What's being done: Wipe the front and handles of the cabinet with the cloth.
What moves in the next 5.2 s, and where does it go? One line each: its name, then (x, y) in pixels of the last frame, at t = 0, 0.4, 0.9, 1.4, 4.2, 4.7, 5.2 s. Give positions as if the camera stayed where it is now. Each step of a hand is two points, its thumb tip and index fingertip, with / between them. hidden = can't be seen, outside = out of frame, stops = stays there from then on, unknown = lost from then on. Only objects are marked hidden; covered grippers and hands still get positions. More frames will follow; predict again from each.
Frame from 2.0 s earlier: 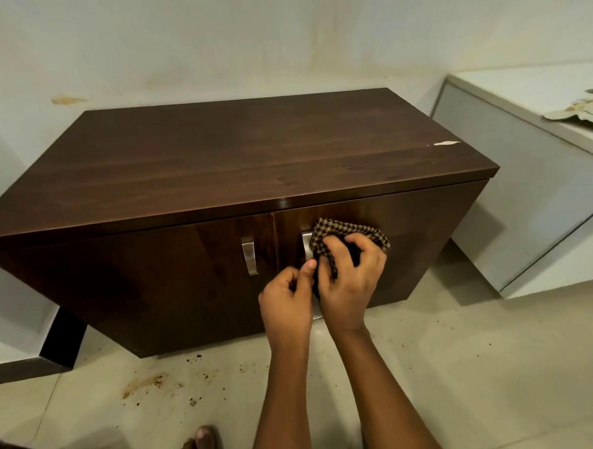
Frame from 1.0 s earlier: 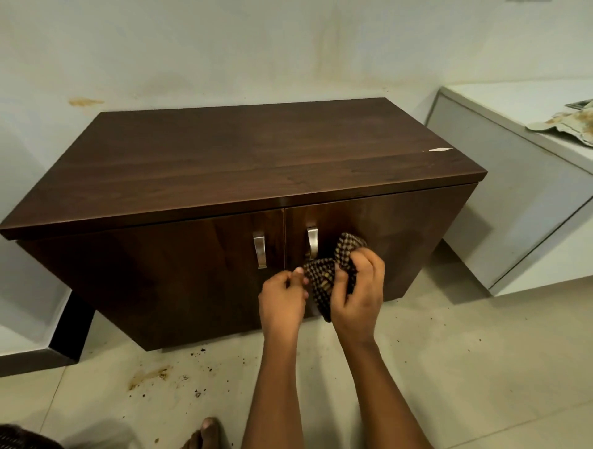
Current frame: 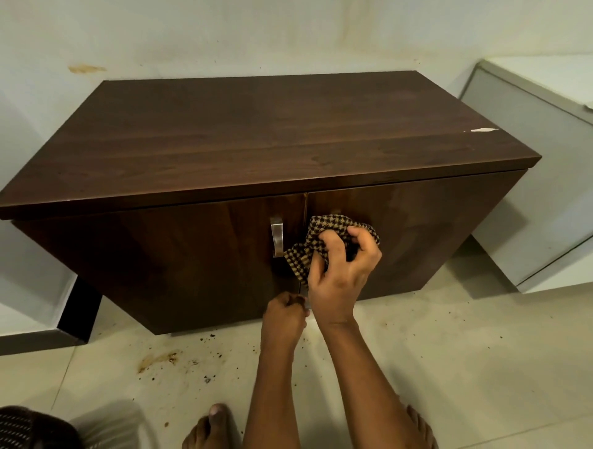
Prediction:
brown checkered cloth: (326, 239) (321, 256) (396, 220) (428, 199) hidden hidden (396, 265)
left hand: (298, 303)/(309, 301) (293, 299)/(303, 301) (309, 288)/(317, 294) (327, 288)/(333, 293) (273, 320)/(287, 324) unknown
right hand: (322, 245)/(326, 230) (317, 261)/(321, 250) (408, 212)/(423, 204) (412, 201)/(456, 187) unknown

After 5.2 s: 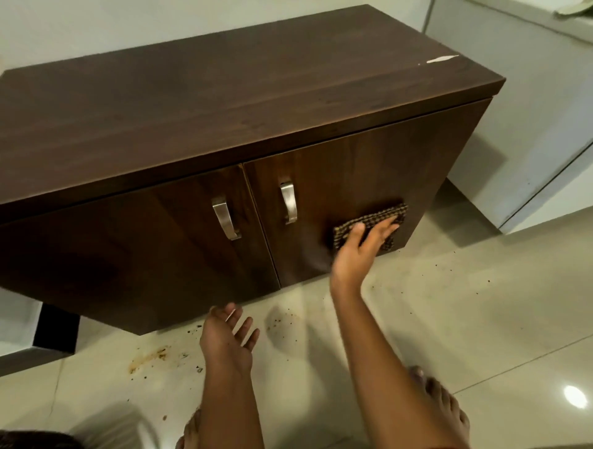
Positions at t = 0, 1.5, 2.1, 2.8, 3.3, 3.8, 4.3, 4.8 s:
brown checkered cloth: (369, 228) (343, 244) (346, 208) (399, 196) (323, 264) (237, 244) (246, 229) (233, 212)
left hand: (217, 309)/(235, 303) (234, 297)/(250, 292) (240, 293)/(253, 286) (224, 300)/(237, 293) (206, 303)/(221, 295) (161, 302)/(178, 291) (160, 301)/(177, 291) (170, 301)/(186, 291)
right hand: (367, 221)/(399, 214) (326, 221)/(360, 218) (312, 234)/(318, 204) (381, 204)/(414, 189) (329, 253)/(349, 258) (237, 236)/(249, 220) (220, 247)/(237, 234) (217, 238)/(215, 215)

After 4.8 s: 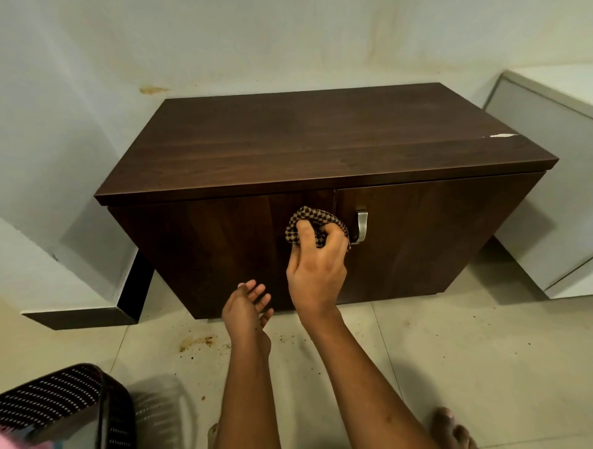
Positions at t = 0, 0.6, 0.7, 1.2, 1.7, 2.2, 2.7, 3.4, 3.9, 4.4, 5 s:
brown checkered cloth: (316, 225) (319, 246) (319, 254) (395, 271) (515, 137) (409, 146) (492, 133) (266, 145) (164, 149) (161, 172) (479, 141)
left hand: (244, 288)/(256, 283) (250, 291)/(260, 285) (252, 291)/(261, 285) (293, 299)/(307, 299) (360, 260)/(373, 256) (314, 233)/(325, 223) (278, 223)/(288, 210) (205, 239)/(212, 225) (189, 249)/(203, 240) (213, 234)/(225, 222) (232, 236)/(244, 225)
right hand: (298, 243)/(304, 224) (305, 264)/(304, 248) (306, 273)/(305, 256) (401, 267)/(418, 256) (484, 121)/(486, 123) (343, 136)/(338, 144) (447, 126)/(448, 115) (208, 146)/(221, 130) (87, 168)/(99, 157) (131, 181)/(124, 160) (437, 139)/(444, 142)

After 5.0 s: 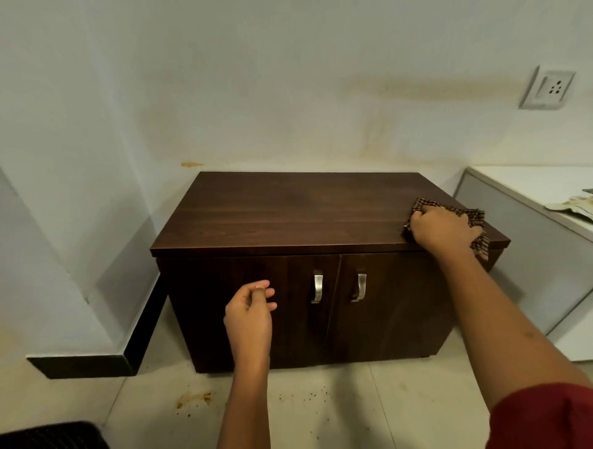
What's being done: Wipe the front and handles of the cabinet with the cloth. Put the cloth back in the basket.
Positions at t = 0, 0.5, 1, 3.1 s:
brown checkered cloth: (450, 222) (274, 219) (62, 249) outside
black perforated plastic basket: (56, 438) (56, 438) (56, 438) (27, 442)
left hand: (255, 288)/(268, 279) (136, 218)/(155, 212) outside/(7, 228) outside
right hand: (418, 219)/(424, 221) (235, 218)/(237, 215) (44, 239)/(47, 241) (83, 361)/(81, 362)

